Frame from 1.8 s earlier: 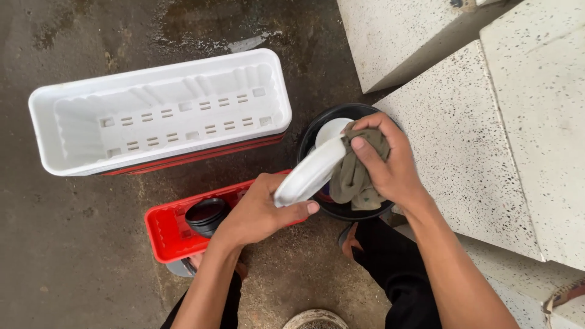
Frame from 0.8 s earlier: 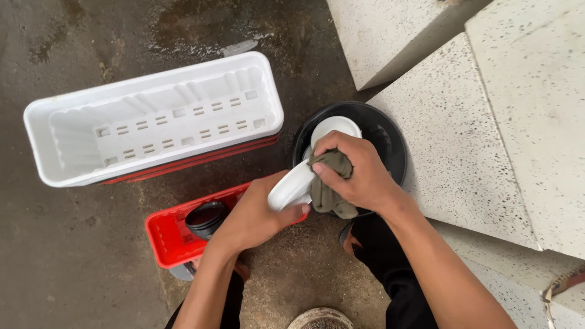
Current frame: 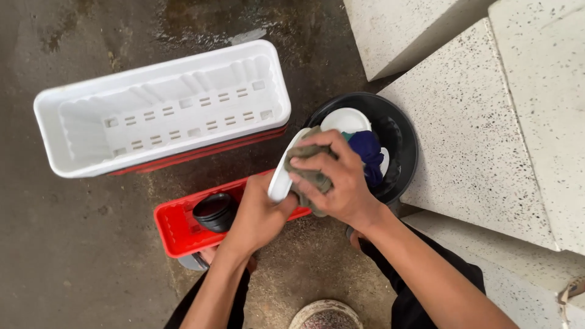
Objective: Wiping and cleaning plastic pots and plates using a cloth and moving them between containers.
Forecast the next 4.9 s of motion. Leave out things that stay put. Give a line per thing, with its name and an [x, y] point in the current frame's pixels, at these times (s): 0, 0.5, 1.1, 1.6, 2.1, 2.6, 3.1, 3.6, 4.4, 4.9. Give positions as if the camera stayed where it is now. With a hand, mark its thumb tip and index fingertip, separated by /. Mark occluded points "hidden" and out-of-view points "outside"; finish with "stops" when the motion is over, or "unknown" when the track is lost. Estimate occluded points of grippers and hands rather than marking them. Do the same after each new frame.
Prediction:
white plastic plate: [290, 165] [288, 170] [302, 170] [283, 169] [288, 177] [281, 160] [278, 155] [270, 149] [289, 150] [304, 159]
olive green cloth: [311, 170] [318, 172] [333, 163] [326, 169] [341, 171] [334, 158] [296, 171] [325, 155] [303, 182] [339, 163]
left hand: [295, 195]/[296, 202] [291, 200]/[288, 210] [301, 201]/[313, 178] [291, 202]/[299, 191] [294, 203]/[302, 173] [285, 174]/[285, 151] [235, 160]/[276, 161] [217, 143]/[276, 166] [247, 148]/[292, 174] [270, 155]/[296, 194]
right hand: [289, 173]/[292, 164] [300, 152]/[298, 146] [314, 151]/[317, 146] [316, 124]/[309, 126] [320, 149]/[321, 139] [330, 129]/[328, 124] [288, 186]/[278, 166] [324, 150]/[315, 128] [290, 203]/[283, 178] [342, 151]/[337, 130]

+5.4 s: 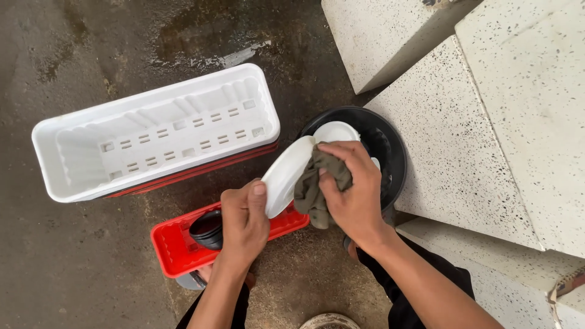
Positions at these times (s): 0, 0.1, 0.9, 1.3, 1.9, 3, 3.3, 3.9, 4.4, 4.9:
white plastic plate: [289, 176] [292, 177] [257, 177] [274, 149] [245, 170] [257, 193] [271, 199] [264, 195] [286, 197] [276, 197]
olive green cloth: [321, 184] [316, 182] [319, 197] [322, 182] [298, 200] [314, 179] [275, 189] [287, 221] [283, 203] [291, 209]
left hand: [255, 184]/[272, 217] [259, 177]/[273, 212] [188, 161]/[230, 167] [186, 162]/[204, 138] [162, 180]/[238, 133] [221, 212]/[271, 169] [247, 206]/[293, 176] [241, 222]/[285, 159] [252, 193]/[291, 176] [240, 201]/[292, 180]
right hand: [329, 163]/[320, 147] [315, 179]/[308, 159] [300, 183]/[297, 143] [299, 191]/[302, 175] [275, 214]/[278, 210] [307, 209]/[347, 157] [266, 207]/[268, 184] [284, 205]/[285, 194] [278, 197]/[284, 190] [296, 230]/[291, 193]

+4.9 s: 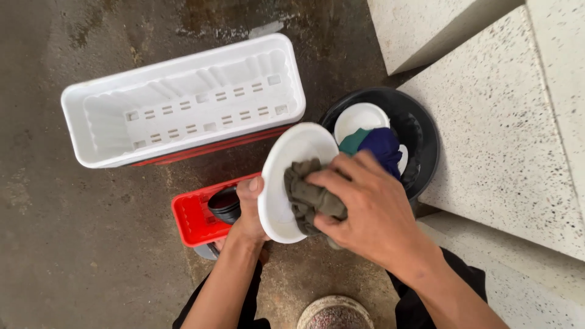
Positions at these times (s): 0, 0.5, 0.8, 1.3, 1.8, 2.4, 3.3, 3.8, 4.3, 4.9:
white plastic plate: [298, 182] [300, 190] [298, 198] [298, 189] [310, 195] [302, 191] [310, 200] [310, 197] [313, 193] [315, 207]
olive green cloth: [313, 196] [311, 191] [308, 208] [315, 209] [319, 198] [319, 205] [305, 223] [319, 196] [319, 193] [311, 225]
left hand: [261, 184]/[317, 166] [272, 203]/[325, 196] [263, 211]/[319, 200] [251, 196]/[311, 171] [281, 208]/[329, 195] [262, 213]/[332, 185] [270, 223]/[311, 222] [279, 199]/[335, 186] [280, 189]/[332, 183] [282, 168]/[324, 184]
right hand: [316, 218]/[315, 179] [305, 206]/[299, 161] [310, 219]/[288, 171] [320, 220]/[302, 183] [315, 208]/[309, 166] [321, 217]/[318, 168] [291, 235]/[288, 203] [307, 217]/[307, 171] [310, 213]/[304, 166] [320, 261]/[292, 241]

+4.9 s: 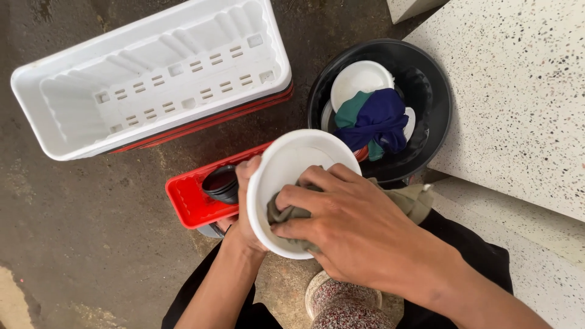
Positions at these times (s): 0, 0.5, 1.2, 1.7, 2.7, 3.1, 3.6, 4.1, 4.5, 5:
white plastic plate: [303, 193] [301, 181] [288, 179] [275, 175] [251, 168] [261, 169] [265, 168] [279, 164] [264, 162] [269, 169]
olive green cloth: [302, 212] [313, 176] [299, 172] [313, 172] [302, 192] [291, 224] [308, 181] [316, 181] [308, 166] [313, 184]
left hand: [263, 151]/[314, 165] [276, 170]/[328, 163] [260, 191]/[319, 173] [262, 218]/[286, 104] [217, 209]/[260, 91] [226, 210]/[288, 118] [234, 201]/[283, 95] [259, 206]/[296, 94] [238, 201]/[275, 87] [239, 198]/[294, 147]
right hand: [313, 251]/[280, 232] [312, 171]/[302, 141] [298, 195]/[282, 155] [302, 179]/[301, 132] [309, 200]/[291, 153] [306, 236]/[275, 216] [315, 193]/[304, 147] [329, 180]/[318, 132] [306, 177]/[298, 134] [315, 191]/[295, 166]

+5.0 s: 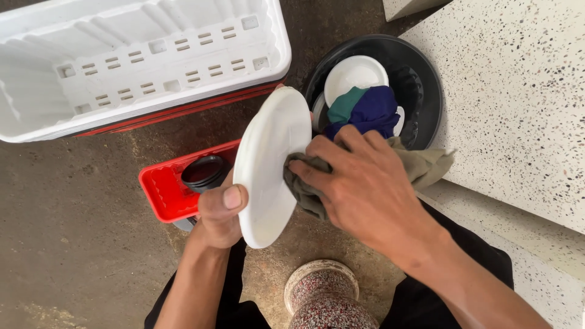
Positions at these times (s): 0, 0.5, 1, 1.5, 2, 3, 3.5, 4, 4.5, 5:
white plastic plate: [273, 166] [287, 160] [273, 161] [265, 161] [285, 156] [312, 172] [298, 158] [281, 179] [285, 176] [291, 176]
olive green cloth: [313, 183] [310, 182] [306, 175] [302, 185] [296, 258] [317, 171] [317, 158] [326, 154] [324, 152] [327, 186]
left hand: [244, 198]/[298, 143] [273, 185]/[295, 91] [250, 195]/[291, 87] [230, 216]/[270, 78] [246, 190]/[316, 135] [291, 164]/[342, 168] [266, 159]/[323, 150] [293, 193]/[308, 99] [290, 191]/[293, 108] [301, 188]/[296, 112]
right hand: [314, 190]/[295, 163] [307, 188]/[295, 164] [302, 181]/[283, 164] [307, 199]/[278, 173] [316, 225]/[258, 202] [328, 155]/[319, 129] [339, 151]/[315, 139] [325, 129]/[307, 109] [325, 134]/[304, 112] [313, 196]/[312, 154]

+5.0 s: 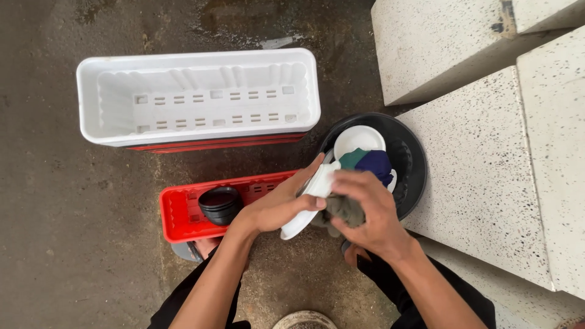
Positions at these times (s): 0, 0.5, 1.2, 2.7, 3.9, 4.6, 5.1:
white plastic plate: [311, 200] [317, 199] [309, 211] [311, 177] [311, 164] [290, 159] [301, 148]
olive green cloth: [340, 210] [340, 209] [340, 205] [338, 178] [347, 166] [315, 165] [296, 178]
left hand: [324, 205]/[317, 156] [332, 202]/[329, 154] [343, 206]/[350, 178] [304, 174]/[308, 152] [297, 162]/[308, 148] [272, 155]/[277, 143] [271, 148]/[272, 133]
right hand: [328, 217]/[331, 185] [338, 205]/[332, 183] [343, 201]/[333, 177] [342, 159]/[342, 156] [354, 142]/[346, 148] [319, 139]/[311, 153] [312, 155]/[303, 156]

